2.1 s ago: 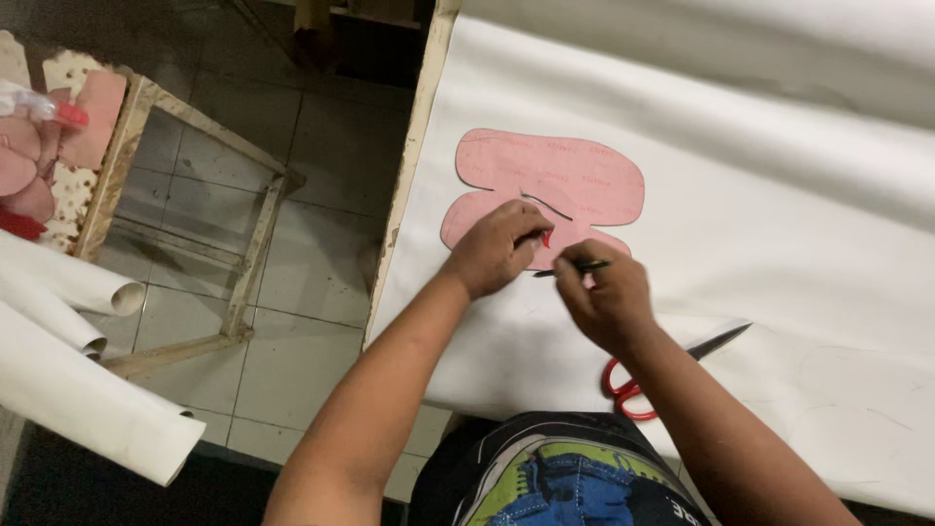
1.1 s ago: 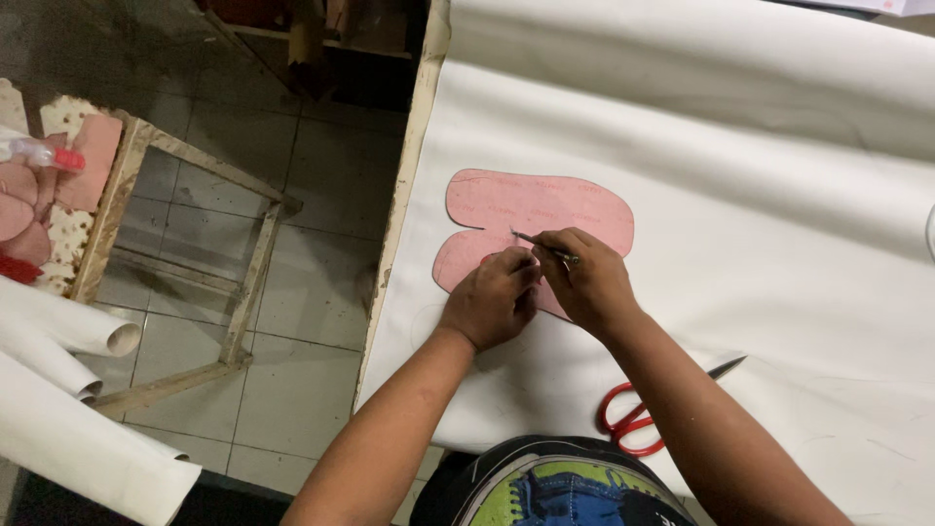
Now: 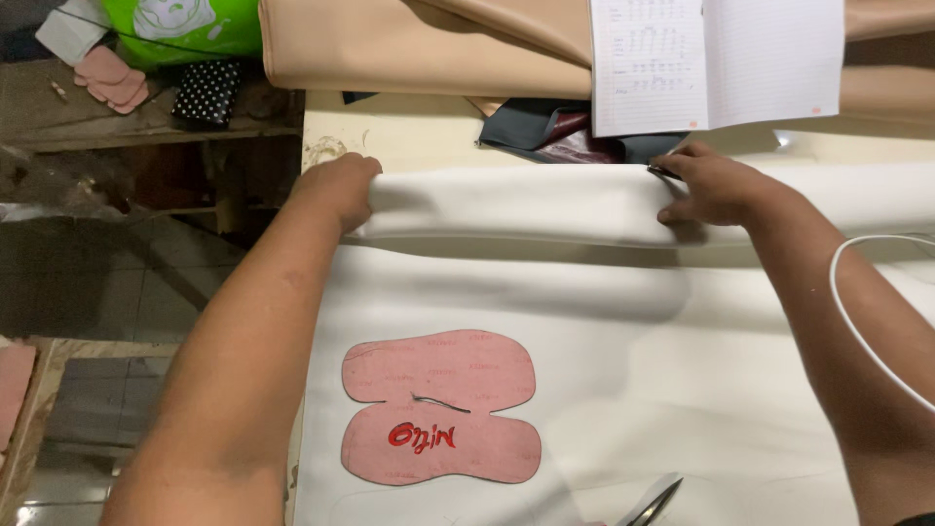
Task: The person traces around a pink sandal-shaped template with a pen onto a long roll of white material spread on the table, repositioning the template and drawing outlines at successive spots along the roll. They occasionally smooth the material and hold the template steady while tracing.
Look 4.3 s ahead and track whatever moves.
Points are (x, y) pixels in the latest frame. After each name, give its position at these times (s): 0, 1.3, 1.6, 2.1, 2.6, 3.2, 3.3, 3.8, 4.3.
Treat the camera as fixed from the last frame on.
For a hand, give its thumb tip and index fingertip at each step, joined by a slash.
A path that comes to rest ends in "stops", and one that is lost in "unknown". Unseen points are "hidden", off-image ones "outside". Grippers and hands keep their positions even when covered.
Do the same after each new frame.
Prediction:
pink sandal-shaped template: (441, 409) (428, 447) (462, 336) (454, 269) (447, 271) (442, 271) (441, 272) (454, 265) (454, 265)
black pen: (665, 171) (531, 452) (596, 366) (576, 293) (569, 290) (565, 289) (563, 290) (531, 138) (517, 134)
roll of white material: (599, 300) (553, 336) (553, 336) (553, 336) (553, 336) (553, 336) (553, 336) (549, 296) (555, 279)
left hand: (352, 201)/(376, 175) (447, 395)/(428, 354) (385, 336)/(375, 317) (376, 330)/(362, 298) (369, 327)/(355, 302) (367, 327)/(353, 303) (366, 328)/(354, 303) (432, 296)/(461, 239) (437, 304)/(475, 227)
right hand: (660, 214)/(657, 163) (519, 478)/(542, 435) (556, 374)/(561, 375) (542, 305)/(552, 286) (533, 307)/(548, 293) (529, 305)/(543, 290) (529, 306)/(542, 292) (536, 163)/(530, 126) (512, 185)/(526, 137)

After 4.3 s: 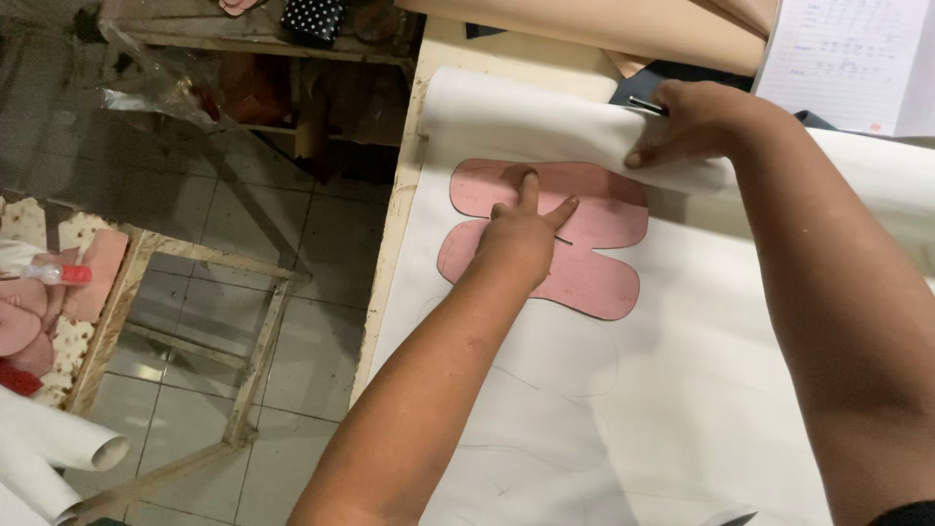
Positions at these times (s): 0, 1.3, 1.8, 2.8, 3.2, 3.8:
black pen: (647, 105) (560, 126) (639, 152) (676, 313) (560, 309) (510, 284)
left hand: (521, 273)/(578, 201) (500, 272)/(576, 203) (512, 271)/(583, 198) (514, 265)/(561, 203) (519, 283)/(531, 216) (601, 291)/(595, 263)
right hand: (629, 161)/(653, 110) (542, 123)/(551, 135) (621, 156)/(626, 159) (655, 316)/(663, 306) (548, 319)/(547, 310) (501, 297)/(513, 298)

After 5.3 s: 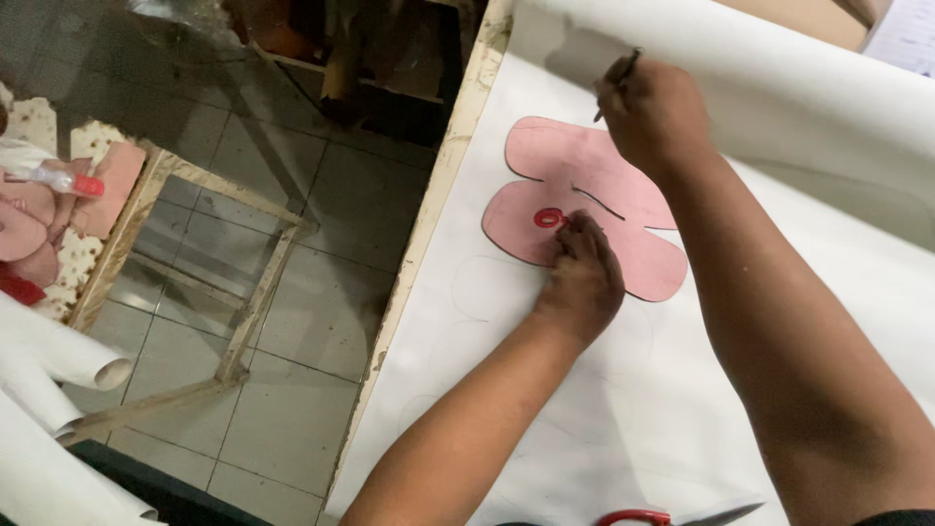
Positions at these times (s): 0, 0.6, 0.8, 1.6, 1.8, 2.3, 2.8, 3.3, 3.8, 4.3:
pink sandal-shaped template: (587, 197) (601, 223) (707, 300) (821, 442) (762, 435) (758, 441) (757, 438) (741, 417) (753, 425) (753, 425)
black pen: (618, 83) (692, 298) (797, 393) outside outside (885, 517) (878, 518) (878, 516) (856, 489) (670, 455)
red-handled scissors: (675, 519) (675, 519) (675, 519) (600, 506) (502, 429) (493, 436) stops
left hand: (592, 262)/(586, 231) (584, 269)/(582, 234) (588, 276)/(578, 241) outside/(597, 485) (533, 460)/(528, 424) (632, 457)/(628, 423) (628, 455)/(625, 422) unknown
right hand: (610, 88)/(619, 103) (670, 292)/(662, 304) (759, 382)/(751, 392) outside (850, 523)/(855, 506) (828, 503)/(837, 501) (824, 508)/(835, 516) (825, 506)/(836, 513) (834, 489)/(839, 491) (663, 465)/(674, 469)

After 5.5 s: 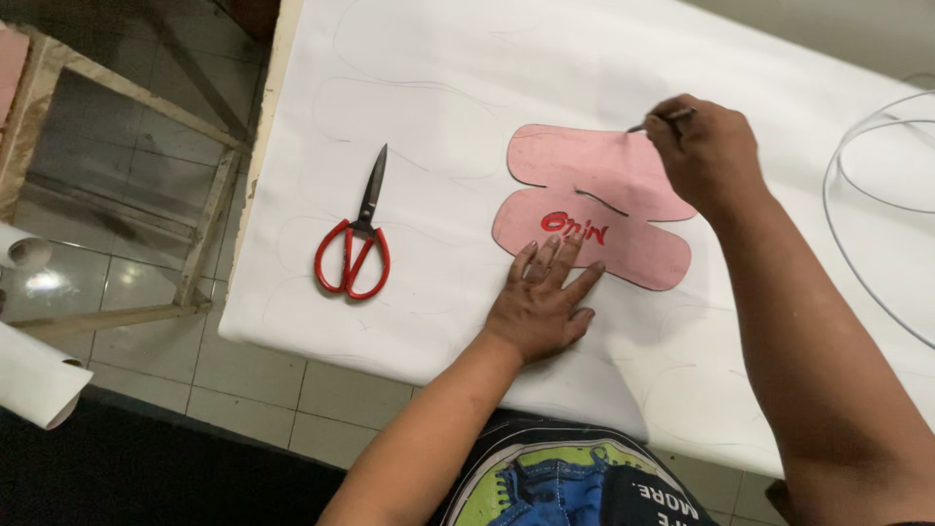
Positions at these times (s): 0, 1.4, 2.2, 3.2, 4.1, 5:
pink sandal-shaped template: (599, 203) (599, 203) (599, 203) (602, 198) (656, 44) (666, 25)
black pen: (662, 120) (566, 273) (623, 200) (710, 228) (748, 121) (761, 117)
left hand: (588, 316)/(600, 263) (567, 180)/(575, 234) (563, 256)/(577, 233) (530, 247)/(527, 209) (537, 120)/(525, 80) (535, 119)/(529, 91)
right hand: (652, 122)/(655, 122) (556, 277)/(560, 266) (619, 201)/(615, 196) (692, 233)/(687, 232) (717, 128)/(730, 112) (725, 117)/(728, 115)

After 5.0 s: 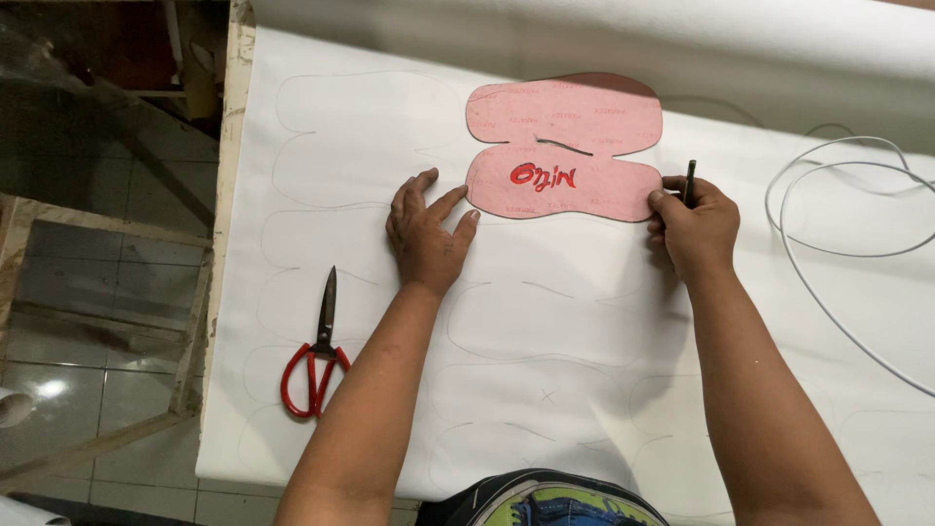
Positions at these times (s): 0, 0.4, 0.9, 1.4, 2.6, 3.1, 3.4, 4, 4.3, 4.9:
pink sandal-shaped template: (564, 149) (564, 150) (564, 148) (582, 132) stops
black pen: (688, 187) (685, 188) (677, 183) outside (504, 159) (464, 163) (512, 117) (504, 51) (643, 55) (658, 155)
roll of white material: (584, 248) (584, 248) (584, 248) (672, 151) (593, 210) stops
left hand: (475, 217)/(466, 191) (473, 218)/(464, 193) (512, 201)/(518, 194) (546, 187)/(586, 118) (604, 191)/(589, 152) (610, 191)/(592, 162) (594, 199)/(590, 175) (564, 201)/(586, 151) (566, 196)/(597, 139) (550, 181)/(596, 145)
right hand: (655, 191)/(658, 186) (653, 197)/(656, 193) (650, 200)/(662, 197) (735, 41)/outside (496, 173)/(500, 179) (463, 185)/(480, 181) (505, 128)/(512, 132) (494, 65)/(502, 64) (624, 64)/(628, 59) (644, 162)/(647, 156)

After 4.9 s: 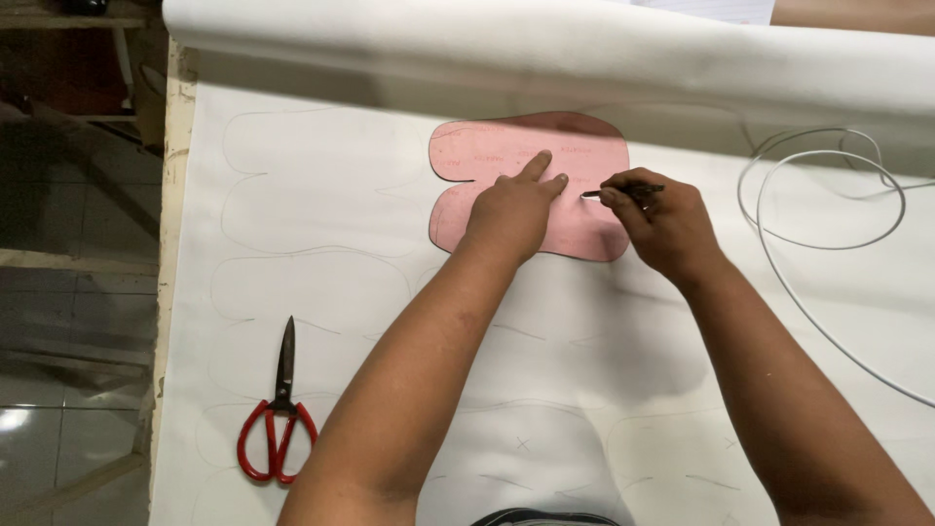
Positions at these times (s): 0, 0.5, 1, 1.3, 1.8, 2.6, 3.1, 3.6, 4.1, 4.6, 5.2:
pink sandal-shaped template: (558, 187) (558, 187) (558, 187) (558, 187) (558, 187) (535, 195) (661, 328) (815, 386) (838, 406) stops
black pen: (624, 191) (611, 260) (496, 271) (582, 179) (582, 176) (624, 201) (757, 362) (919, 407) (875, 372) stops
left hand: (516, 217)/(561, 178) (489, 212)/(563, 184) (501, 222)/(556, 166) (514, 226)/(526, 133) (517, 226)/(523, 130) (523, 226)/(526, 174) unknown
right hand: (609, 199)/(613, 191) (588, 264)/(596, 256) (479, 267)/(475, 252) (568, 178)/(567, 178) (563, 178)/(569, 178) (591, 234)/(633, 204) (721, 377)/(728, 365) (872, 420)/(872, 389) (833, 387)/(837, 375) stops

